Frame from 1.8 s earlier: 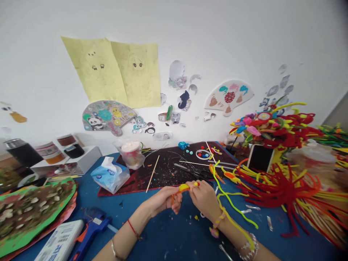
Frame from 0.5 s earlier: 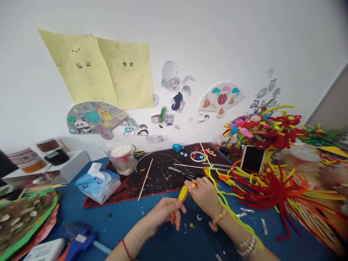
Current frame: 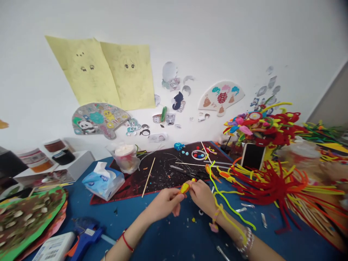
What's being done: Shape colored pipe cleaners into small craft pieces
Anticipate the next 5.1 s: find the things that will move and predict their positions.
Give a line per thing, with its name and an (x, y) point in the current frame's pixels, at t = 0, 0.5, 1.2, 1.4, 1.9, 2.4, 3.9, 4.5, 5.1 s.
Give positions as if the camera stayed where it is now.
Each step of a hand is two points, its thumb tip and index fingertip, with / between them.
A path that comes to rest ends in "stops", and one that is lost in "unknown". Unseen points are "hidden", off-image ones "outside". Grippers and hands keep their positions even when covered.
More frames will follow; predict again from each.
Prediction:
left hand: (184, 193)/(187, 201) (179, 190)/(180, 199) (180, 188)/(180, 195) (180, 191)/(177, 195) (179, 189)/(179, 198) (184, 196)/(184, 201) (177, 193)/(180, 187) (181, 196)/(184, 195) (179, 193)/(179, 193)
right hand: (188, 186)/(188, 193) (189, 184)/(192, 192) (189, 180)/(183, 181) (184, 187)/(181, 188) (184, 185)/(183, 189) (183, 190)/(187, 202) (185, 190)/(184, 197) (183, 195)/(185, 201) (184, 193)/(186, 201)

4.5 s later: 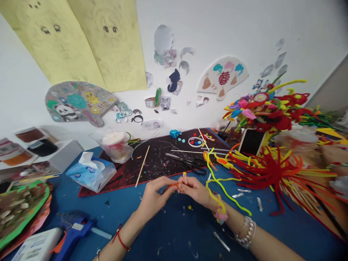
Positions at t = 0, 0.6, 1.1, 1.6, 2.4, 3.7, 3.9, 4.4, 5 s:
yellow and orange pipe cleaner piece: (178, 186) (177, 185) (177, 187) (173, 185) (173, 198) (167, 203) (165, 206) (171, 194) (178, 182)
left hand: (176, 187)/(180, 186) (174, 184)/(174, 184) (176, 188)/(176, 187) (171, 184)/(173, 185) (167, 205)/(166, 208) (172, 194)/(171, 201) (172, 199)/(170, 205) (170, 200)/(173, 203) (177, 185)/(175, 195)
right hand: (179, 186)/(181, 192) (180, 184)/(182, 192) (179, 186)/(180, 193) (175, 186)/(176, 194) (166, 200)/(172, 210) (177, 192)/(174, 197) (176, 194)/(173, 199) (177, 191)/(179, 201) (180, 180)/(182, 188)

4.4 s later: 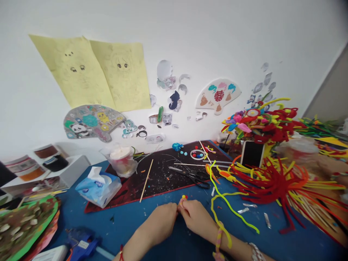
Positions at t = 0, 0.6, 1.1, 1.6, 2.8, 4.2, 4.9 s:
yellow and orange pipe cleaner piece: (176, 208) (181, 195) (181, 201) (181, 200) (182, 201) hidden hidden
left hand: (175, 215)/(177, 218) (181, 198)/(180, 209) (182, 205)/(183, 213) (184, 200)/(185, 212) (185, 208)/(180, 216) (191, 221)/(194, 220) (200, 241)/(200, 239)
right hand: (181, 205)/(183, 216) (183, 194)/(186, 202) (185, 192)/(180, 191) (182, 194)/(176, 192) (184, 195)/(182, 192) (179, 204)/(183, 215) (182, 199)/(187, 218)

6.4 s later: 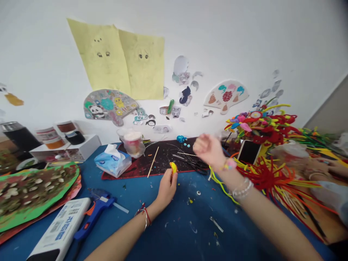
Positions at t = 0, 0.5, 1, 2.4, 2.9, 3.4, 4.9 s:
yellow and orange pipe cleaner piece: (173, 167) (175, 168) (183, 174) (192, 176) (191, 175) (191, 178) (182, 183)
left hand: (176, 174)/(178, 177) (177, 174)/(178, 178) (186, 181)/(185, 186) (190, 183)/(188, 191) (187, 179)/(186, 188) (190, 184)/(189, 192) (184, 175)/(186, 177)

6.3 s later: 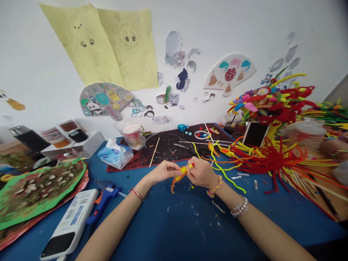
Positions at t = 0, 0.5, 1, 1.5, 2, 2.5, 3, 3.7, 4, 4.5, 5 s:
yellow and orange pipe cleaner piece: (181, 174) (177, 169) (183, 171) (183, 174) (182, 171) (180, 171) (182, 169) (179, 155) (177, 154) (163, 146) (170, 152)
yellow and orange pipe cleaner piece: (227, 152) (227, 152) (227, 152) (227, 152) (227, 152) (227, 152) (227, 152) (209, 148) (221, 133) (178, 142) (182, 158)
left hand: (182, 174)/(182, 176) (177, 171)/(178, 172) (183, 173)/(183, 177) (185, 175)/(184, 180) (182, 165)/(181, 180) (178, 161)/(175, 181) (178, 159)/(179, 181) (182, 160)/(184, 161) (180, 160)/(181, 160) (163, 145)/(172, 150) (176, 158)/(173, 162)
right hand: (188, 169)/(192, 175) (183, 167)/(182, 171) (185, 164)/(185, 170) (185, 166)/(185, 172) (183, 172)/(182, 182) (182, 173)/(178, 181) (186, 170)/(180, 178) (216, 150)/(216, 151) (229, 141)/(227, 140) (196, 158)/(187, 149) (195, 154)/(187, 155)

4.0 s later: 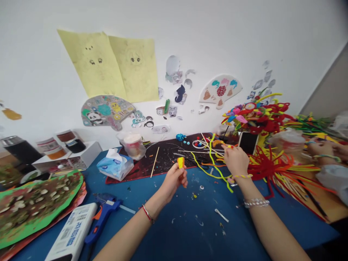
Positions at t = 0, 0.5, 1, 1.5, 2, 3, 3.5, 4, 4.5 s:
yellow and orange pipe cleaner piece: (181, 163) (168, 156) (176, 161) (192, 189) (184, 173) (186, 171) (185, 177) (185, 181) (185, 183)
yellow and orange pipe cleaner piece: (219, 143) (181, 152) (186, 167) (196, 189) (193, 180) (196, 178) (190, 177) (193, 180) (191, 181)
left hand: (185, 169)/(185, 169) (169, 154)/(176, 159) (181, 166)/(178, 171) (198, 198)/(196, 202) (192, 181)/(191, 188) (193, 177)/(192, 186) (185, 177)/(184, 174) (185, 180)/(188, 180) (188, 184)/(186, 179)
right hand: (227, 150)/(225, 149) (199, 166)/(190, 158) (198, 162)/(191, 164) (198, 194)/(197, 197) (194, 173)/(191, 186) (196, 170)/(199, 184) (191, 172)/(192, 182) (191, 184)/(188, 197) (191, 186)/(189, 202)

